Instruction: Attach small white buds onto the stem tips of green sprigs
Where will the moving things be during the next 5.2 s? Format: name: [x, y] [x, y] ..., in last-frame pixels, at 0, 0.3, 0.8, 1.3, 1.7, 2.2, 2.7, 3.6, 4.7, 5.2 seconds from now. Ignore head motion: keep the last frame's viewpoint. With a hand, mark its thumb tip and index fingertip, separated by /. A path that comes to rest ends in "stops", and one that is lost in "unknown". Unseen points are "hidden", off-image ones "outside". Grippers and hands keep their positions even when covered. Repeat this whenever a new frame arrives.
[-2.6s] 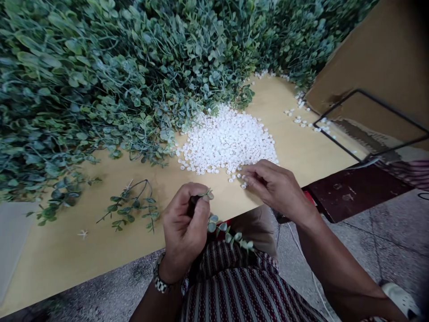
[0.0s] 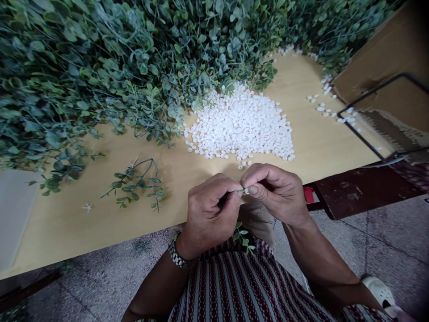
green leafy sprig: [239, 231] [240, 230] [241, 232] [214, 190] [227, 185] [208, 189] [216, 191] [215, 192] [214, 178] [216, 178]
small white bud: hidden hidden hidden hidden hidden hidden hidden [257, 188] [256, 201] [255, 201]
left hand: [239, 193]/[248, 197] [240, 192]/[248, 199] [245, 190]/[250, 197] [199, 164]/[197, 164] [243, 203]/[258, 186] [221, 188]/[227, 178] [230, 186]/[236, 182] [242, 191]/[251, 194] [248, 200]/[255, 208] [248, 199]/[256, 209]
right hand: [246, 190]/[247, 192] [245, 190]/[247, 192] [247, 189]/[243, 188] [246, 221]/[237, 215] [230, 199]/[239, 175] [267, 171]/[262, 171] [258, 172]/[254, 173] [255, 190]/[258, 188] [255, 200]/[257, 201] [253, 201]/[257, 201]

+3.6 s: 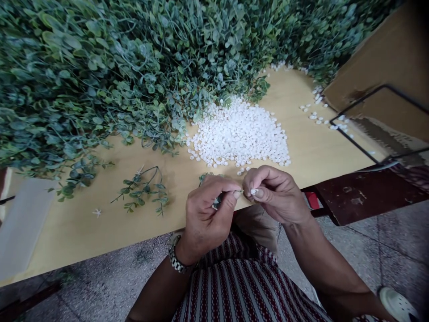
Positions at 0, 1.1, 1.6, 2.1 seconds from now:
green leafy sprig: [214, 195] [214, 183] [216, 183] [218, 183]
small white bud: [253, 191] [253, 203] stops
left hand: [239, 194]/[247, 197] [246, 202]/[252, 210] [246, 202]/[253, 211] [247, 205]/[255, 205]
right hand: [251, 193]/[254, 192] [252, 203]/[254, 204] [250, 203]/[254, 204] [253, 203]/[255, 200]

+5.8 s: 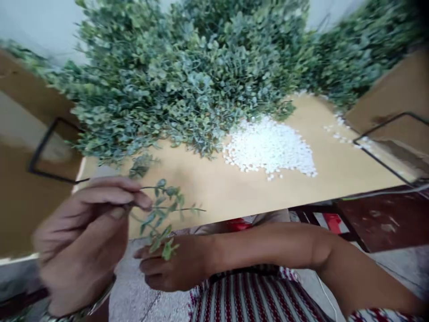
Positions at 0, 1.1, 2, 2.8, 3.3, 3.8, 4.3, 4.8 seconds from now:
green leafy sprig: [164, 213] [235, 189] [284, 229] [277, 229] [278, 227] [281, 223] [281, 208] [272, 206]
small white bud: hidden [292, 181] [300, 200] [292, 199] [288, 196] [290, 193] hidden hidden
left hand: [146, 204]/[150, 195] [230, 181]/[237, 183] [294, 199]/[303, 206] [285, 197]/[294, 206] [283, 195]/[291, 203] [288, 191]/[293, 199] [264, 167]/[260, 167] [251, 178]/[251, 160]
right hand: [157, 280]/[160, 279] [294, 180]/[293, 181] [299, 196]/[298, 200] [291, 197]/[291, 198] [289, 194]/[290, 195] [291, 191]/[291, 189] [279, 204]/[279, 182] [266, 203]/[267, 203]

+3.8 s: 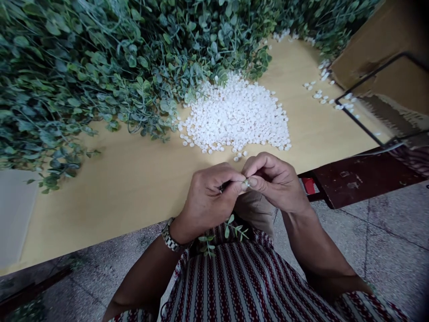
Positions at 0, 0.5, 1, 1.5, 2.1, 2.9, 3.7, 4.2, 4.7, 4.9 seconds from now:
green leafy sprig: [227, 228] [226, 209] [222, 204] [201, 176] [211, 198] [228, 210] [229, 213] [231, 211] [231, 204] [232, 203]
small white bud: [247, 182] hidden hidden hidden hidden [238, 208] [238, 213] [245, 204] [242, 199] [242, 199]
small white bud: hidden hidden hidden hidden [249, 153] [244, 188] [243, 192] [247, 194] [244, 193] [244, 192]
left hand: [245, 181]/[249, 190] [213, 154]/[207, 155] [197, 170]/[189, 147] [203, 190]/[208, 182] [216, 182]/[221, 178] [237, 191]/[241, 204] [237, 194]/[239, 208] [239, 195]/[242, 207] [236, 195]/[241, 206] [236, 193]/[242, 204]
right hand: [248, 180]/[250, 177] [238, 195]/[234, 171] [221, 197]/[223, 197] [236, 184]/[227, 180] [250, 157]/[246, 158] [244, 188]/[242, 188] [243, 193]/[242, 193] stops

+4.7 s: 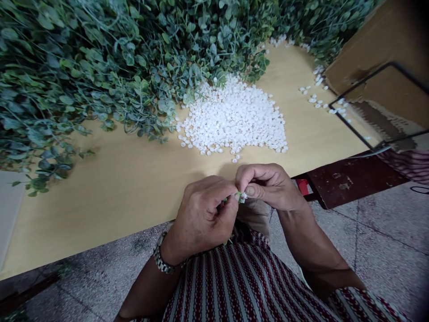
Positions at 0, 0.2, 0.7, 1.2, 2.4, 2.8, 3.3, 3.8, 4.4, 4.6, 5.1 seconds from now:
green leafy sprig: [231, 206] [232, 205] [233, 204] [237, 207] [197, 197] [197, 198] [199, 196] [202, 183] [206, 194] stops
small white bud: [244, 195] [244, 193] [244, 192] [245, 189] [193, 169] [193, 188] hidden hidden hidden hidden hidden
left hand: [236, 197]/[241, 208] [236, 195]/[242, 206] [237, 194]/[243, 201] [242, 193]/[248, 201] [177, 183]/[187, 177] [214, 201]/[213, 195] [210, 189]/[211, 194] [212, 181]/[214, 179] [225, 190]/[234, 197] stops
right hand: [244, 194]/[242, 196] [244, 193]/[243, 195] [242, 192]/[243, 192] [245, 187]/[248, 186] [213, 215]/[202, 193] [211, 202]/[206, 181] [216, 202]/[211, 197] [237, 163]/[232, 166] [237, 185]/[237, 185] stops

